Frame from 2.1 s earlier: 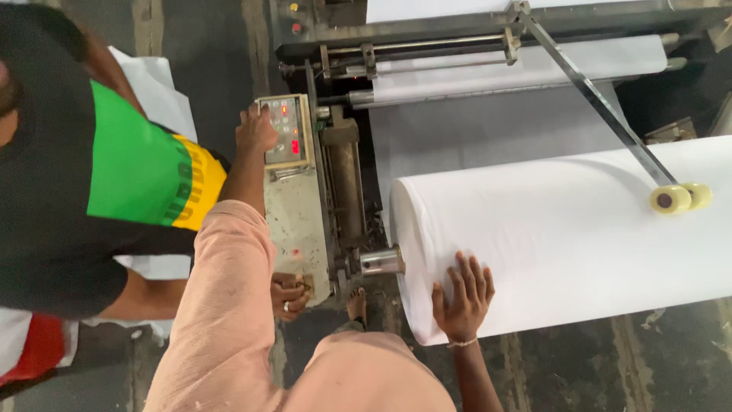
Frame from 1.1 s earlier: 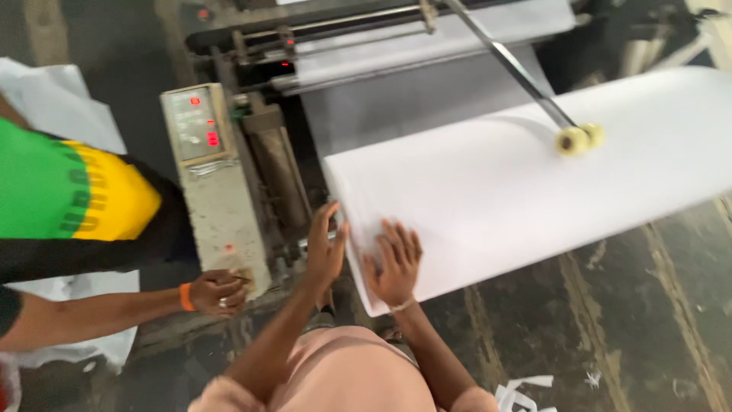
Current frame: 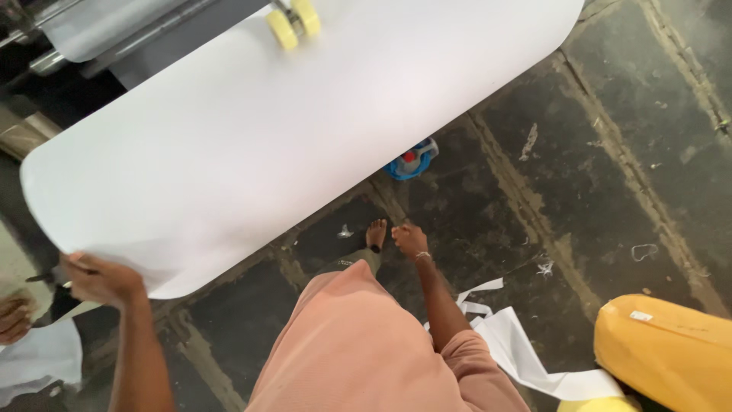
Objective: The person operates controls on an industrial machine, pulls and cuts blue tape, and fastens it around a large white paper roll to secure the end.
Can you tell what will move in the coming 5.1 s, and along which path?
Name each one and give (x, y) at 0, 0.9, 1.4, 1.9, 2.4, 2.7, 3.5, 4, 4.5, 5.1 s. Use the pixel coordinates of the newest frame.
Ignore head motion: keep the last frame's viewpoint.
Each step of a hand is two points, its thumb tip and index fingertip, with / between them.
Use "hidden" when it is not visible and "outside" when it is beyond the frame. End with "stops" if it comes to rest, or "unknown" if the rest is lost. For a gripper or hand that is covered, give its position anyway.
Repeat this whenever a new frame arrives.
small plastic jug with red cap: (413, 156) (413, 156) (421, 175) (413, 191) (396, 215) (414, 207) (414, 252) (329, 340) outside (328, 364)
knotted blue tape strip: (406, 169) (406, 169) (400, 193) (389, 199) (414, 215) (422, 207) (455, 230) (373, 280) (321, 340) (284, 293)
left hand: (76, 254)/(84, 250) (270, 241)/(247, 241) (383, 236)/(377, 231) (398, 210)/(383, 197) (418, 234)/(411, 229) (429, 219)/(418, 216) (457, 239)/(448, 226) (399, 300)/(390, 312) (342, 367)/(344, 380) (252, 408)/(246, 409)
right hand: (392, 230)/(394, 233) (399, 204)/(407, 197) (376, 162)/(382, 146) (391, 216)/(388, 202) (419, 235)/(415, 224) (408, 232)/(410, 229) (441, 205)/(446, 210) (387, 267)/(372, 281) (361, 299)/(350, 313) (363, 285)/(360, 278)

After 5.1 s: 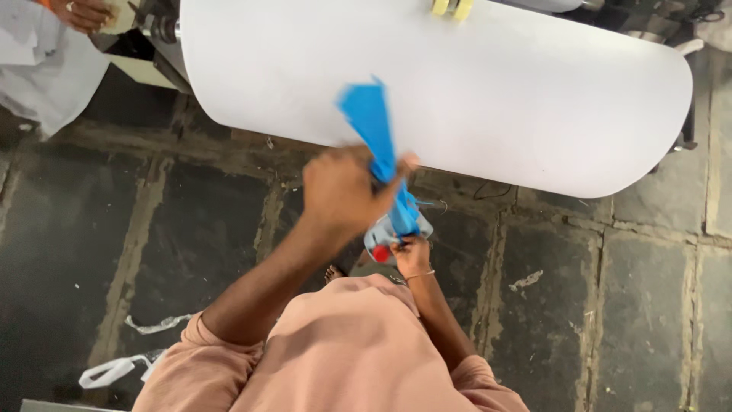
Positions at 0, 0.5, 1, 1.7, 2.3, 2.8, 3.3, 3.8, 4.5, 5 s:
small plastic jug with red cap: (392, 237) (394, 257) (394, 264) (381, 276) (409, 288) (416, 238) (415, 229) (430, 208) (419, 204) (407, 216)
knotted blue tape strip: (385, 166) (392, 152) (385, 141) (419, 155) (502, 238) (458, 246) (454, 212) (480, 196) (449, 211) (411, 221)
black scissors: (707, 17) (707, 17) (707, 17) hidden hidden hidden hidden hidden outside (521, 232)
left hand: (415, 165)/(378, 181) (390, 119)/(390, 120) (391, 107)/(383, 119) (471, 143)/(466, 143) (542, 272)/(528, 271) (466, 253)/(461, 260) (470, 226)/(460, 218) (494, 204)/(481, 194) (460, 212)/(455, 212) (417, 219)/(417, 227)
right hand: (405, 231)/(404, 226) (406, 251)/(401, 253) (412, 249)/(400, 257) (396, 271)/(394, 270) (433, 267)/(426, 266) (518, 269)/(513, 267) (676, 111)/(671, 116) (716, 29)/(724, 32) (664, 195)/(655, 195) (478, 267)/(471, 269)

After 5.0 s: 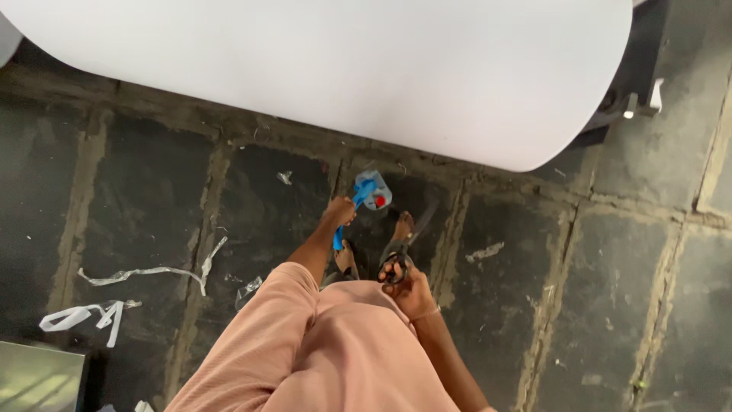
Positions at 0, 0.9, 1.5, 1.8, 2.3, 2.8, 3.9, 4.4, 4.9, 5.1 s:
knotted blue tape strip: (356, 203) (352, 200) (353, 204) (346, 202) (231, 263) (223, 274) (288, 287) stops
black scissors: (406, 244) (354, 216) (358, 218) (366, 217) (443, 263) (646, 220) outside hidden hidden hidden
left hand: (362, 201)/(362, 209) (347, 203)/(350, 205) (350, 197)/(352, 202) (339, 206)/(330, 207) (170, 292)/(163, 291) (253, 275)/(225, 268) (385, 228)/(379, 230) (433, 283)/(432, 288) (437, 291)/(452, 294) (428, 321)/(442, 322)
right hand: (407, 262)/(399, 264) (362, 223)/(358, 244) (361, 223)/(357, 239) (369, 229)/(367, 244) (444, 257)/(437, 269) (588, 209)/(574, 220) outside outside unknown

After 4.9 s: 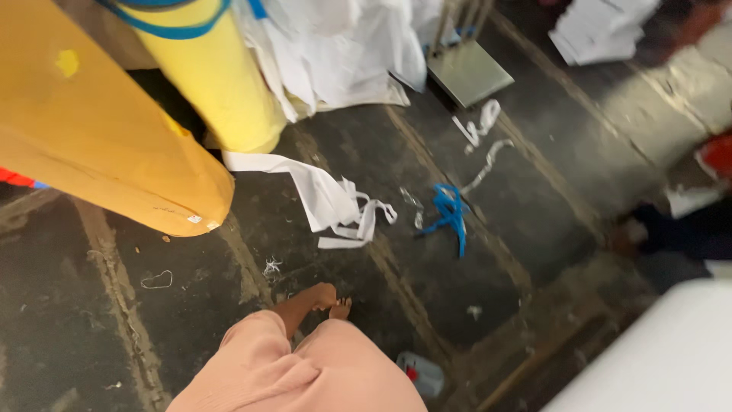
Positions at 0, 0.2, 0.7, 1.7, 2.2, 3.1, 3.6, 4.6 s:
left hand: (341, 307)/(326, 313) (330, 273)/(315, 279) (279, 279)/(278, 288) (265, 60)/(270, 67) (286, 41)/(288, 42) (319, 69)/(307, 56) (308, 155)/(305, 163) (320, 149)/(316, 149)

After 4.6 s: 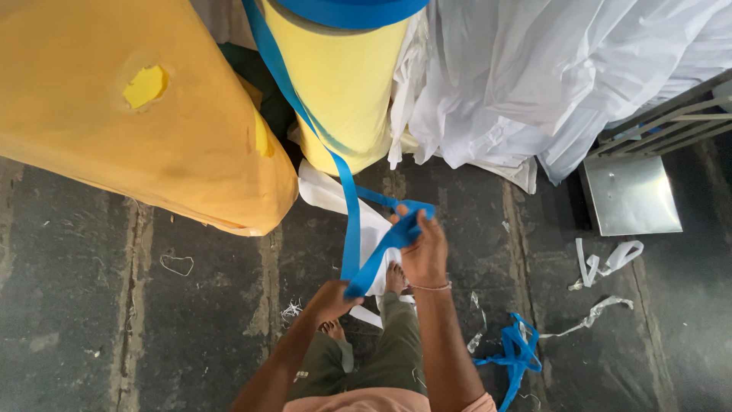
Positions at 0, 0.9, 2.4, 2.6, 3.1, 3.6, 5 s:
large roll of blue tape: (349, 8) (349, 8) hidden hidden hidden hidden (345, 39)
left hand: (359, 300)/(355, 293) (271, 409)/(263, 392) (316, 125)/(320, 131) (322, 125)/(329, 132) (331, 136)/(332, 137) (326, 146)/(334, 155) (311, 219)/(328, 219)
right hand: (419, 212)/(410, 208) (292, 208)/(263, 232) (328, 172)/(330, 184) (333, 172)/(334, 179) (362, 145)/(359, 147) (328, 130)/(326, 135) (359, 286)/(363, 301)

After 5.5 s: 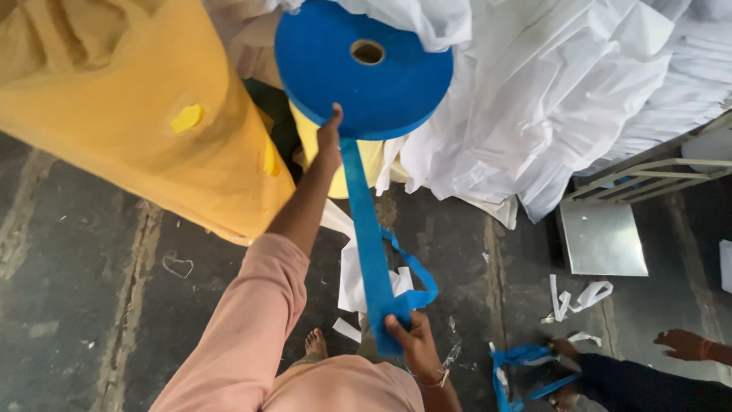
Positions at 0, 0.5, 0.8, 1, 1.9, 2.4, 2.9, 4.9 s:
large roll of blue tape: (365, 59) (359, 120) (385, 224) (398, 249) (416, 269) stops
left hand: (338, 103)/(341, 111) (329, 181)/(313, 171) (360, 310)/(339, 292) (366, 355)/(340, 331) (462, 399)/(462, 395) outside outside unknown
right hand: (391, 316)/(387, 325) (445, 259)/(430, 258) (468, 285)/(456, 294) (477, 322)/(467, 320) (485, 338)/(477, 338) (499, 388)/(483, 410) outside outside

